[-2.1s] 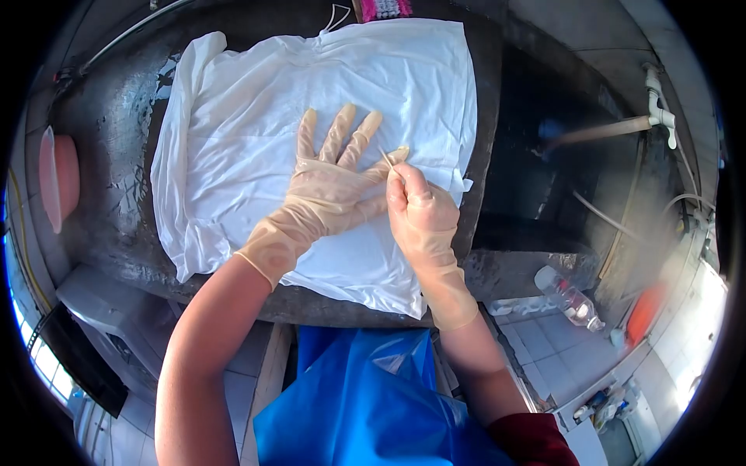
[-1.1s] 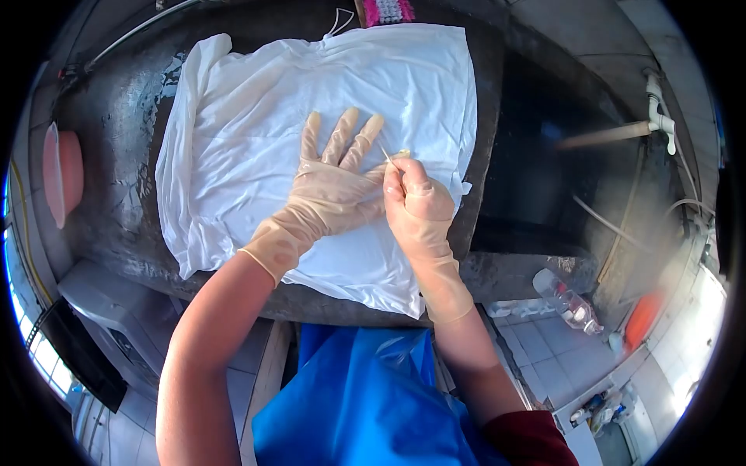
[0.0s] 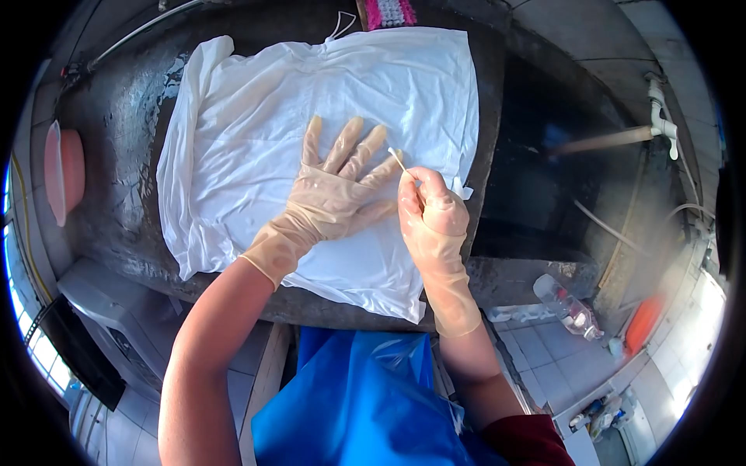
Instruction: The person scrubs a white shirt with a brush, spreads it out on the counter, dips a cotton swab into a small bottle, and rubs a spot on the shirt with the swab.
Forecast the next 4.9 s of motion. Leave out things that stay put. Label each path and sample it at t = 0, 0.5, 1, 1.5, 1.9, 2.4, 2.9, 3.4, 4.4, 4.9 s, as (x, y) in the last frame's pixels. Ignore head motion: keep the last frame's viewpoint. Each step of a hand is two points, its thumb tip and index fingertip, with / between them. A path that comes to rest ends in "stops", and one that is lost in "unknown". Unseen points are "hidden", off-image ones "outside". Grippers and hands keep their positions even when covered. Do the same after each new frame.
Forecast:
cotton swab: (402, 165) (390, 162) (390, 162) (394, 167) (389, 160) (391, 162) (393, 165) (394, 167) (398, 163) (425, 148)
right hand: (401, 194)/(406, 175) (393, 189)/(397, 175) (393, 187)/(397, 173) (395, 187)/(401, 176) (393, 183)/(398, 174) (393, 182)/(399, 173) (394, 183)/(399, 179) (394, 188)/(398, 184) (403, 182)/(408, 170) (426, 169)/(429, 164)

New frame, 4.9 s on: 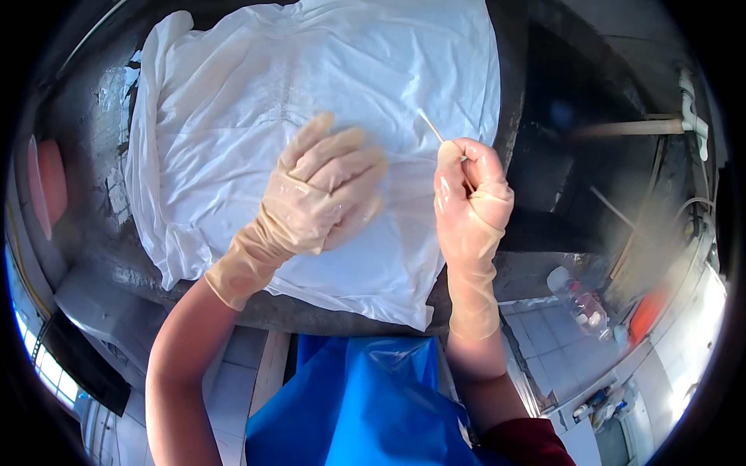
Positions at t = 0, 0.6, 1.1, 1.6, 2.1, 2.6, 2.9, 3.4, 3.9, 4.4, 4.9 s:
cotton swab: (435, 130) (443, 82) (559, 144) (474, 175) (403, 149) (513, 337) (599, 354) (585, 277) (632, 320) (607, 314) (532, 263)
clear plastic bottle: (579, 301) (579, 301) (579, 301) (579, 301) (579, 301) (579, 301) (579, 301) (579, 301) (589, 310) (581, 372) (344, 409)
red bottle cap: (575, 287) (575, 287) (575, 287) (575, 287) (575, 287) (575, 287) (575, 287) (575, 284) (619, 335) (584, 330) (510, 278)
left hand: (358, 197)/(376, 169) (348, 202)/(364, 186) (358, 190)/(383, 151) (353, 183)/(379, 158) (356, 184)/(370, 172) (362, 172)/(367, 167) (471, 265)/(504, 260) (554, 332)/(585, 282) (582, 328)/(602, 300) (566, 390)/(603, 358) (368, 420)/(349, 399)
right hand: (437, 157)/(441, 150) (464, 112)/(444, 111) (563, 161)/(552, 167) (483, 194)/(488, 179) (423, 178)/(427, 178) (512, 355)/(511, 352) (590, 360)/(591, 353) (566, 287)/(578, 280) (611, 338)/(619, 326) (573, 334)/(585, 319) (497, 286)/(515, 271)

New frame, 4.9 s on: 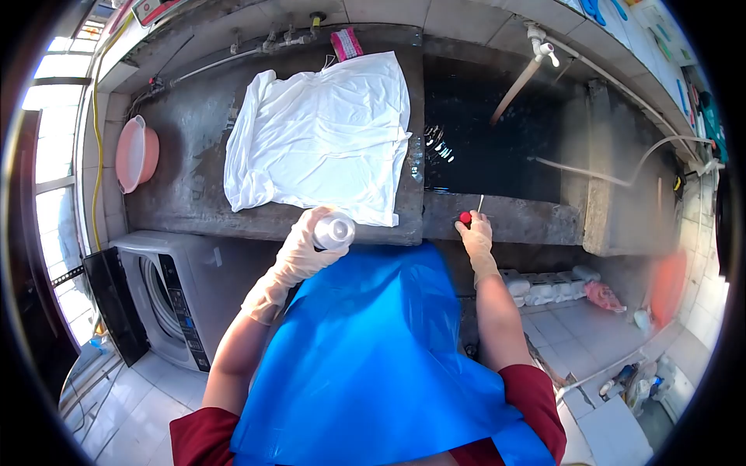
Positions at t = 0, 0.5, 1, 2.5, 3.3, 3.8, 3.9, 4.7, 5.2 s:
cotton swab: (480, 204) (455, 208) (396, 216) hidden (559, 247) (574, 239) (579, 239) (583, 241) (552, 230)
clear plastic bottle: (330, 233) (333, 212) (347, 212) (404, 199) (510, 217) (515, 181) (516, 183) (537, 199) (518, 190)
left hand: (345, 250)/(332, 208) (342, 228)/(331, 187) (349, 226)/(352, 185) (408, 212)/(425, 179) (509, 239)/(521, 207) (521, 212)/(527, 180) (520, 204)/(526, 174) (540, 212)/(557, 197) (528, 207)/(547, 197)
right hand: (458, 225)/(470, 214) (486, 219)/(476, 207) (403, 212)/(393, 192) (467, 221)/(474, 191) (576, 257)/(568, 250) (589, 252)/(582, 244) (595, 253)/(587, 244) (598, 248)/(588, 238) (568, 237)/(564, 225)

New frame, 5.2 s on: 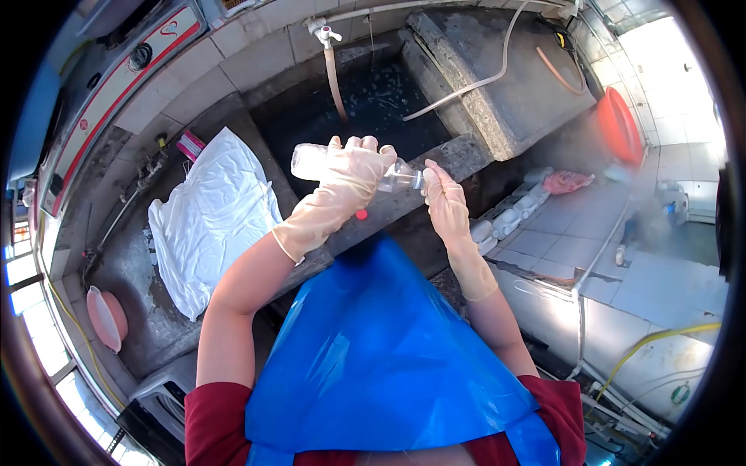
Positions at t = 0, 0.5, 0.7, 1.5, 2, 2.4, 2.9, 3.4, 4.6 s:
cotton swab: (410, 177) (404, 182) (408, 181) (421, 178) (432, 177) (405, 182) (228, 197) stops
clear plastic bottle: (353, 169) (349, 167) (357, 170) (408, 184) stops
left hand: (369, 177)/(383, 155) (368, 181)/(381, 157) (369, 181)/(385, 159) (418, 203)/(412, 169) (408, 203)/(397, 158) (286, 231)/(279, 217) (224, 208)/(209, 190) (228, 210)/(219, 190) unknown
right hand: (427, 172)/(424, 163) (420, 178)/(412, 173) (424, 180)/(419, 176) (430, 179)/(430, 184) (446, 177)/(446, 180) (417, 181)/(411, 186) (235, 196)/(237, 195) (242, 201)/(235, 196) (243, 206)/(231, 198)

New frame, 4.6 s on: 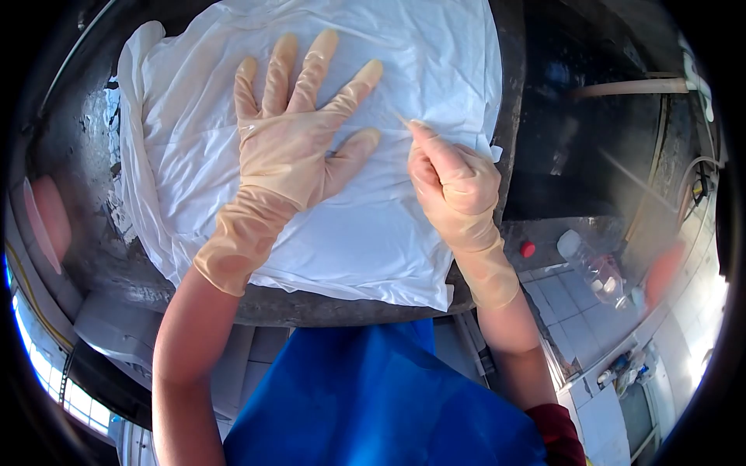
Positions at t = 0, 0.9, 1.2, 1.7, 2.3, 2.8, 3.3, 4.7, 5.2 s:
cotton swab: (402, 119) (380, 130) (404, 118) (384, 120) (390, 122) stops
right hand: (410, 157)/(403, 129) (401, 162)/(402, 134) (402, 162)/(405, 133) (399, 162)/(399, 135) (415, 151)/(410, 129) (402, 160)/(399, 135) (404, 157)/(402, 131) (400, 151)/(412, 156) (403, 148)/(400, 137)

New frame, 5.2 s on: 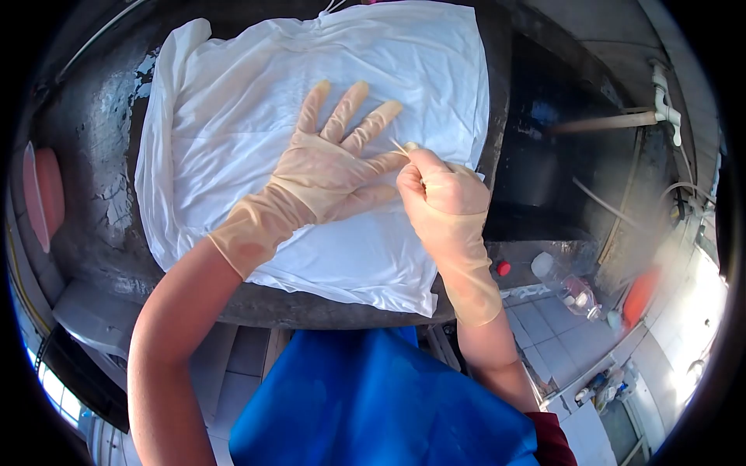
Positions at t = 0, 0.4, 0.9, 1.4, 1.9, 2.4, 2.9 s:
cotton swab: (400, 147) (393, 140) (407, 142) (416, 135) (399, 137) (403, 133) (395, 139)
right hand: (407, 168)/(406, 158) (404, 165)/(413, 170) (424, 164)/(424, 155) (428, 156)/(433, 148) (410, 144)/(418, 146) stops

